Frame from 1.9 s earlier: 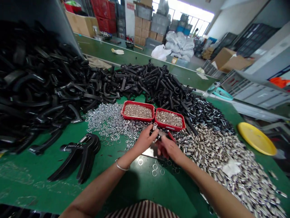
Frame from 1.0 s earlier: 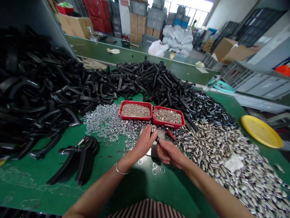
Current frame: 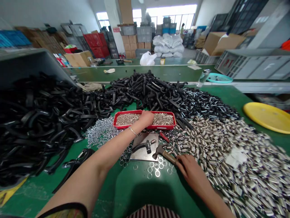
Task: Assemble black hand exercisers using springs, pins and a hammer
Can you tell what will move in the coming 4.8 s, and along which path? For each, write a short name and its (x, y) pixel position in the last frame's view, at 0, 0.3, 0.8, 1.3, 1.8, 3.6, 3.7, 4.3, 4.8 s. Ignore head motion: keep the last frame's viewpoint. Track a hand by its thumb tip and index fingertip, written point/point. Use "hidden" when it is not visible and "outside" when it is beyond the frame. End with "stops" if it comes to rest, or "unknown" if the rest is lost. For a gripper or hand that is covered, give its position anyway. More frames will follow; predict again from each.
wooden-handled hammer: (175, 162) (173, 162) (174, 150) (171, 147) (164, 147) (167, 160) stops
black handle with metal sleeve: (143, 146) (143, 146) (146, 144) (147, 145) (147, 147) hidden (152, 159) (154, 160) (152, 159)
black hooked handle: hidden hidden hidden hidden hidden (127, 121) (128, 133) (138, 158) (143, 147)
left hand: (151, 120)/(152, 121) (151, 117)/(152, 117) (146, 139)/(145, 140) (149, 139)/(146, 141) (150, 152)/(143, 133) (131, 112)/(134, 112) (134, 125)/(137, 125) (146, 141)/(148, 148) (146, 142)/(147, 145)
right hand: (178, 162)/(176, 159) (172, 163)/(172, 161) (174, 153)/(175, 153) (170, 148)/(172, 150) (162, 147)/(163, 148) unknown

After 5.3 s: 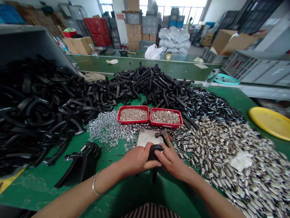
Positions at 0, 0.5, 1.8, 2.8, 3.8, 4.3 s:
wooden-handled hammer: (177, 159) (177, 159) (177, 159) (177, 159) (176, 154) (178, 153)
black handle with metal sleeve: (155, 165) (150, 152) (148, 155) (152, 151) stops
black hooked handle: (152, 153) (142, 148) (143, 150) (148, 142) stops
left hand: (160, 164)/(153, 149) (154, 139)/(150, 136) (152, 137)/(153, 138) (153, 156)/(154, 144) (150, 154)/(153, 143) (150, 153)/(153, 143)
right hand: (156, 150)/(154, 154) (165, 120)/(164, 122) (163, 114)/(162, 114) (161, 136)/(161, 137) (169, 147)/(170, 144) (171, 150)/(168, 147)

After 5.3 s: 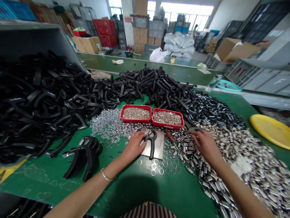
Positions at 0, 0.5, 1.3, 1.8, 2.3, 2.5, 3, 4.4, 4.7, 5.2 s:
wooden-handled hammer: (214, 151) (211, 152) (211, 152) (211, 152) (211, 152) (211, 152) (211, 152) (176, 149) (167, 147) (170, 145)
black hooked handle: (144, 140) (145, 143) (144, 145) stops
left hand: (146, 141)/(147, 134) (148, 144)/(148, 137) (132, 111)/(133, 112) (136, 113)/(137, 113) (139, 136)/(140, 137) (147, 137)/(147, 138) (148, 139)/(146, 140) (128, 110)/(130, 110) (126, 110)/(128, 111) (144, 123)/(145, 123)
right hand: (189, 136)/(189, 136) (170, 132)/(172, 132) (143, 115)/(144, 116) (145, 111)/(144, 112) (152, 137)/(152, 139) (150, 137)/(150, 139) (151, 139)/(150, 141) (171, 149)/(168, 140) (161, 146)/(157, 140) (164, 143)/(161, 138)

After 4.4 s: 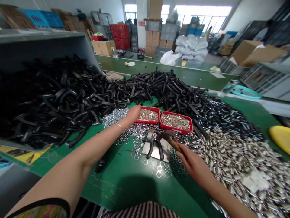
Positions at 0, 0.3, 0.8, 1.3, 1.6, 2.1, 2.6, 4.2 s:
wooden-handled hammer: (184, 154) (175, 151) (178, 149) (181, 149) (183, 150) (182, 150) (183, 139) hidden
black handle with metal sleeve: (160, 148) (160, 148) (160, 148) (160, 152) (160, 151) (159, 152) (159, 151) (100, 151)
black hooked handle: (151, 147) (151, 147) (151, 147) (151, 148) (151, 148) (149, 149) (151, 144) (88, 144)
stack of black hand exercisers: (102, 159) (102, 159) (102, 159) (102, 159) (102, 159) (102, 159) (102, 159) (94, 148)
left hand: (139, 111)/(140, 111) (137, 111)/(138, 112) (153, 125)/(155, 125) (156, 132)/(157, 133) (158, 132)/(158, 134) (157, 135)/(158, 136) (156, 145)/(153, 139) (93, 150)/(89, 153)
right hand: (179, 153)/(176, 144) (169, 149)/(165, 143) (172, 146)/(169, 141) (177, 149)/(174, 143) (179, 149)/(176, 144) (178, 150)/(175, 146) (177, 140)/(173, 134) (181, 142)/(178, 135)

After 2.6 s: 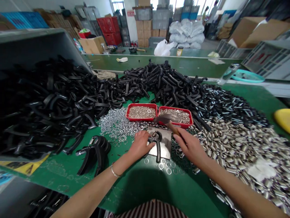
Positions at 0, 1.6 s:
black handle with metal sleeve: (159, 149) (94, 156)
black hooked handle: (150, 142) (81, 151)
stack of black hand exercisers: (95, 153) (87, 155)
left hand: (154, 143)/(151, 137) (86, 157)/(83, 160)

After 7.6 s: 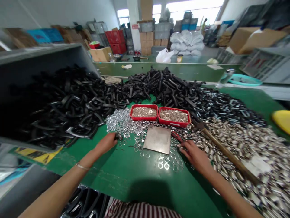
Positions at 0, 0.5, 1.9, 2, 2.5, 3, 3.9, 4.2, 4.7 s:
black curved handle: (115, 137) (114, 135) (153, 133) (153, 133) (154, 132) (158, 136) (150, 133) (151, 131) (153, 131)
silver metal spring sleeve: (181, 147) (161, 141) (163, 130) (163, 131) (169, 129) (161, 129) (153, 122) (150, 124) (151, 124)
left hand: (116, 140)/(117, 139) (114, 137)/(117, 135) (161, 131)/(163, 130) (161, 131)/(162, 131) (157, 133)/(159, 124) (161, 139)/(162, 132) (155, 124)/(157, 126) stops
right hand: (182, 149)/(182, 147) (162, 140)/(161, 139) (166, 130)/(166, 129) (166, 130)/(165, 128) (168, 129)/(168, 127) (161, 130)/(161, 128) (173, 144)/(174, 145) (174, 135)/(175, 136) (159, 127)/(159, 131)

